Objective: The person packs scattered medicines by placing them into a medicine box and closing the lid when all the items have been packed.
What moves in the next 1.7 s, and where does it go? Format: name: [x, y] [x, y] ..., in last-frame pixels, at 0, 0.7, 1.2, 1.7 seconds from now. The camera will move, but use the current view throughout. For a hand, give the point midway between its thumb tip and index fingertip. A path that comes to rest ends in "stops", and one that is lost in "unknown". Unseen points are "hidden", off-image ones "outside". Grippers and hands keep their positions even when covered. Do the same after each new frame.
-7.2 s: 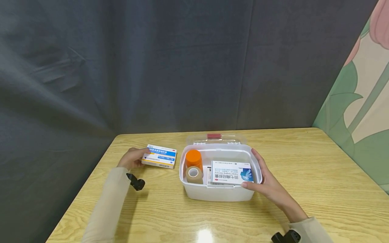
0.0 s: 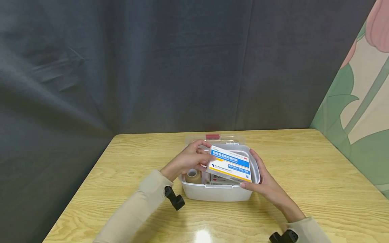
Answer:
left hand: [219, 153] [221, 157] [220, 163] [219, 165]

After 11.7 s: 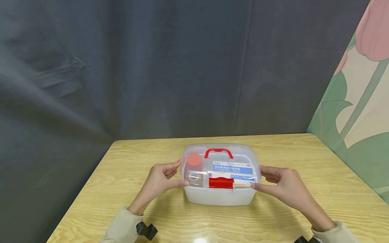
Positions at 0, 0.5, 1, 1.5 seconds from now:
left hand: [189, 172] [190, 173] [199, 159] [202, 163]
right hand: [259, 177] [259, 177] [258, 165] [253, 168]

